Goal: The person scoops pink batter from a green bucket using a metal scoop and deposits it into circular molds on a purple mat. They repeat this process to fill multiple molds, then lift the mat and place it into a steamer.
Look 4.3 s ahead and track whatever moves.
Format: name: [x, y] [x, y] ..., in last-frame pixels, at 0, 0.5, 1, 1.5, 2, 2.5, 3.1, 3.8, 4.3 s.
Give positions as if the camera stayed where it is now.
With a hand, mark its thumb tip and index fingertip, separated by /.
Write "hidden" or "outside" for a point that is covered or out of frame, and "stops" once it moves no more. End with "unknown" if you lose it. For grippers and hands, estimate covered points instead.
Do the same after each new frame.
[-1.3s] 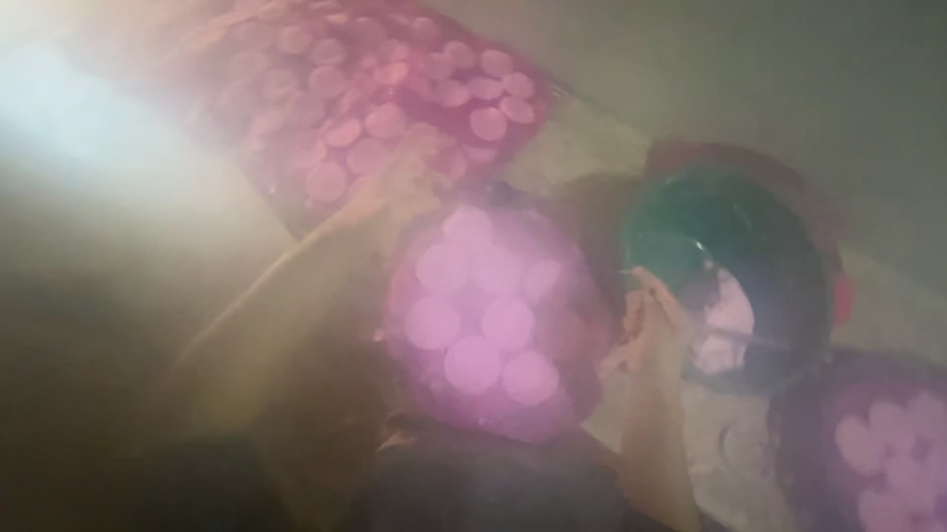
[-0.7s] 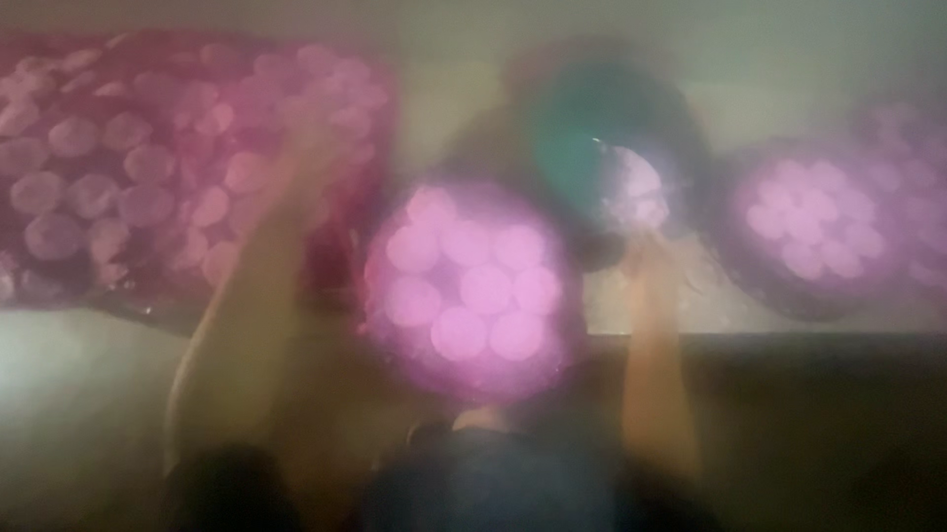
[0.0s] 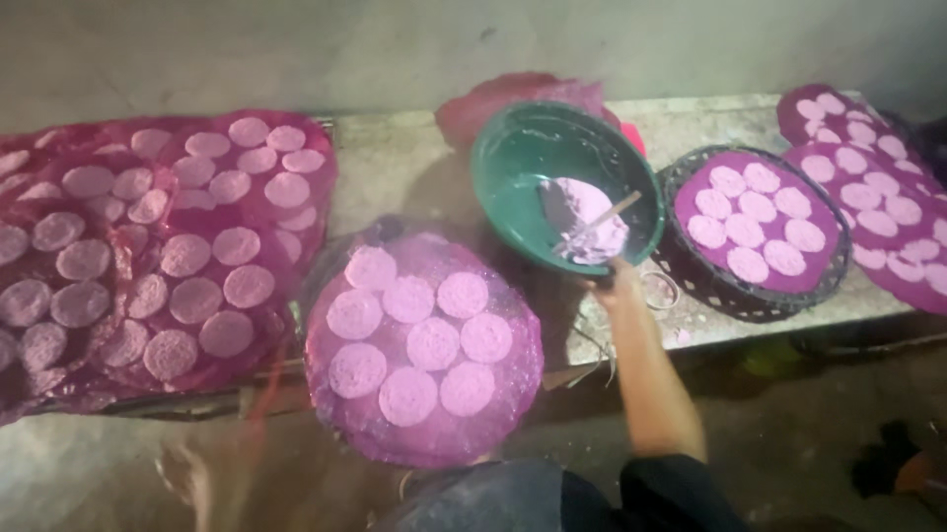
green plastic bucket with pink batter: [568, 188] [594, 178] stops
round purple mat with nine pink discs: [423, 347] [423, 347] [423, 347] [459, 309] [485, 309] [350, 215] [166, 259] stops
round purple mat with ten pink discs: hidden hidden hidden hidden hidden [522, 326] [496, 321] [507, 307] [429, 228]
left hand: [246, 409]/[191, 400] [319, 435]/[349, 419] [348, 388]/[380, 370] [344, 320]/[339, 305] [398, 271]/[396, 270] [250, 198]/[248, 177] [398, 294]/[402, 279] [412, 256]/[411, 241] [315, 212]/[313, 203]
right hand: [606, 242]/[591, 237] [630, 281]/[609, 286] [567, 332]/[547, 335] [584, 296]/[583, 286] [592, 288]/[597, 287] [468, 163]/[480, 161] [647, 330]/[661, 322] [610, 302]/[617, 301] [513, 162]/[521, 165]

